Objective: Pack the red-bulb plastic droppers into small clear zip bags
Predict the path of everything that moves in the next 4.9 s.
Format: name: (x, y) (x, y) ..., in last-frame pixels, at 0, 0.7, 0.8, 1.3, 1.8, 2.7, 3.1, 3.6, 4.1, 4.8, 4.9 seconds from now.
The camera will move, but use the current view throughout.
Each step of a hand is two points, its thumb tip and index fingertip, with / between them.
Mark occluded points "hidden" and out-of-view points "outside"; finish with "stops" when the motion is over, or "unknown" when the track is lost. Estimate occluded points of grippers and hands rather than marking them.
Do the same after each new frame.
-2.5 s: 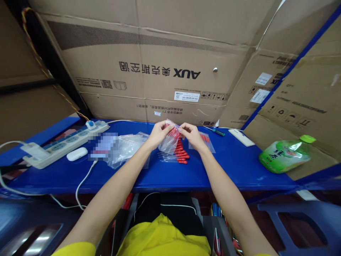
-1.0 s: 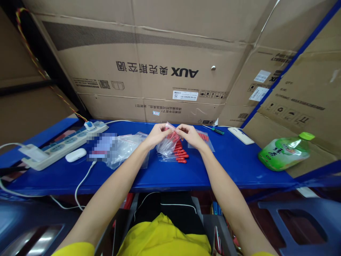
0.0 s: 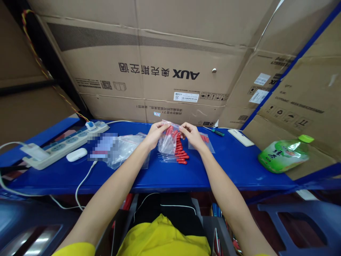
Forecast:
clear zip bag of droppers: (169, 139) (169, 144) (169, 144) (172, 138) (178, 132) (206, 136) (205, 141) stops
clear zip bag: hidden hidden hidden hidden hidden (134, 147) (144, 143) (169, 143) (168, 135) stops
left hand: (173, 125)/(171, 127) (176, 129)/(174, 131) (177, 129)/(174, 132) (173, 124)/(172, 127) (170, 123)/(169, 125) (137, 145)/(137, 142) (152, 130)/(149, 129) (172, 129)/(171, 128) (170, 127)/(169, 133) (173, 132)/(172, 135) (173, 133)/(171, 136)
right hand: (179, 127)/(182, 132) (178, 129)/(183, 136) (176, 131)/(182, 137) (181, 125)/(185, 132) (183, 123)/(186, 126) (205, 129)/(207, 125) (193, 124)/(192, 122) (175, 132)/(174, 132) (170, 134)/(173, 135) (175, 131)/(176, 135) (174, 132)/(175, 136)

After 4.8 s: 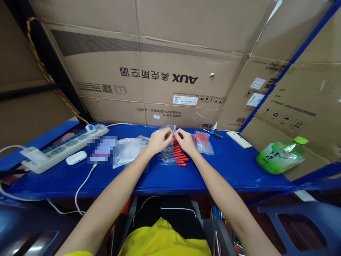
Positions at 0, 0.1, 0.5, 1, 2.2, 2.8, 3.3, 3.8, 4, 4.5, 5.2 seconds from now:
clear zip bag: (168, 137) (168, 137) (171, 135) (172, 131) (165, 132) (166, 134) (167, 135) (168, 129) (161, 131) (154, 130) (151, 129)
left hand: (173, 135)/(171, 138) (172, 136)/(171, 138) (168, 132)/(166, 136) (175, 136)/(174, 138) (157, 123)/(154, 125) (159, 122)/(158, 124) (160, 122)/(157, 126) (151, 120)/(163, 122) (161, 122)/(168, 122) (154, 121)/(157, 121) (150, 121)/(153, 121)
right hand: (175, 133)/(175, 138) (174, 135)/(175, 139) (178, 134)/(179, 136) (180, 136)/(179, 130) (175, 133)/(178, 135) (177, 134)/(178, 135) (177, 133)/(179, 134) (181, 130)/(183, 131) (174, 134)/(176, 135) (173, 136)/(176, 133) (179, 137)/(178, 138)

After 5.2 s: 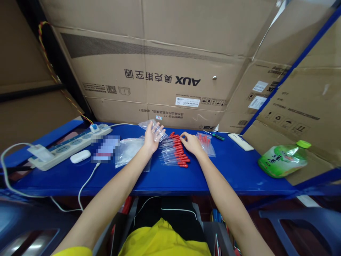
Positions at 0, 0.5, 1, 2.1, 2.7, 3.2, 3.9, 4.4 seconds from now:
clear zip bag: (153, 130) (146, 129) (151, 130) (154, 129) (148, 130) (143, 129) (159, 132) (159, 132)
red-bulb plastic dropper: (174, 138) (174, 134) (166, 138) (156, 132) (149, 131) (144, 131) hidden hidden
red-bulb plastic dropper: hidden hidden hidden hidden (173, 141) (172, 131) (163, 137) (161, 135)
left hand: (152, 121)/(155, 122) (140, 121)/(146, 121) (148, 121)/(152, 123) (150, 122)/(155, 120) (142, 123)/(147, 123) (137, 123)/(142, 122) (157, 125)/(162, 124) (158, 125)/(162, 123)
right hand: (181, 138)/(180, 139) (183, 133)/(181, 133) (169, 141)/(167, 138) (175, 136)/(178, 134) (179, 141)/(179, 141) (180, 134)/(181, 133) (169, 140)/(167, 138) (169, 138)/(175, 137)

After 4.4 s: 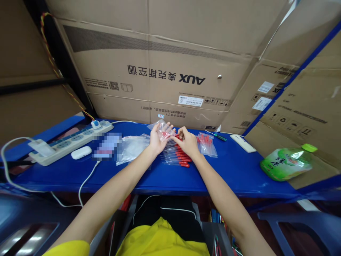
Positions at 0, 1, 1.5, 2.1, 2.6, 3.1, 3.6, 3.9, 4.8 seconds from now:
clear zip bag: (161, 130) (150, 128) (155, 129) (162, 131) (162, 131) (152, 129) (152, 129) (151, 129) (162, 131)
red-bulb plastic dropper: hidden (177, 140) (168, 137) (165, 135) (163, 134) hidden hidden hidden hidden
red-bulb plastic dropper: hidden hidden hidden hidden hidden (175, 144) (175, 139) (178, 133) (166, 134)
left hand: (161, 123)/(164, 121) (147, 121)/(149, 122) (153, 123)/(156, 122) (163, 126)/(164, 126) (161, 125)/(163, 124) (148, 123)/(152, 122) (147, 122)/(150, 122) (146, 122)/(149, 121) (162, 126)/(164, 124)
right hand: (172, 137)/(178, 136) (182, 140)/(183, 140) (172, 138)/(173, 138) (170, 139)/(171, 140) (170, 138)/(177, 142) (181, 143)/(181, 142) (182, 140)/(182, 140) (185, 132)/(188, 131) (175, 136)/(177, 134)

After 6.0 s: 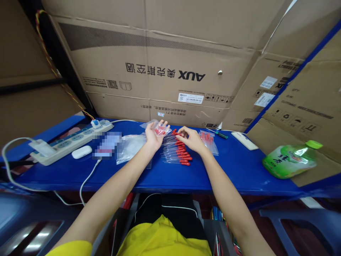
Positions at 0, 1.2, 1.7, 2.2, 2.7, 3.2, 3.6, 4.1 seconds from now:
clear zip bag: (157, 129) (150, 127) (161, 129) (164, 130) (165, 130) (169, 129) (174, 130) (177, 131)
red-bulb plastic dropper: (172, 137) (174, 130) (163, 135) (164, 133) hidden hidden hidden hidden
left hand: (155, 123)/(157, 121) (146, 122)/(149, 121) (161, 124)/(163, 123) (165, 127)/(167, 125) (163, 125)/(166, 121) (169, 126)/(171, 123) (175, 130)/(171, 124) (170, 123)/(162, 116)
right hand: (177, 137)/(178, 136) (183, 133)/(183, 131) (167, 139)/(169, 139) (169, 138)/(171, 138) (169, 135)/(174, 130) (182, 128)/(182, 125) (189, 122)/(187, 125) (188, 123)/(187, 126)

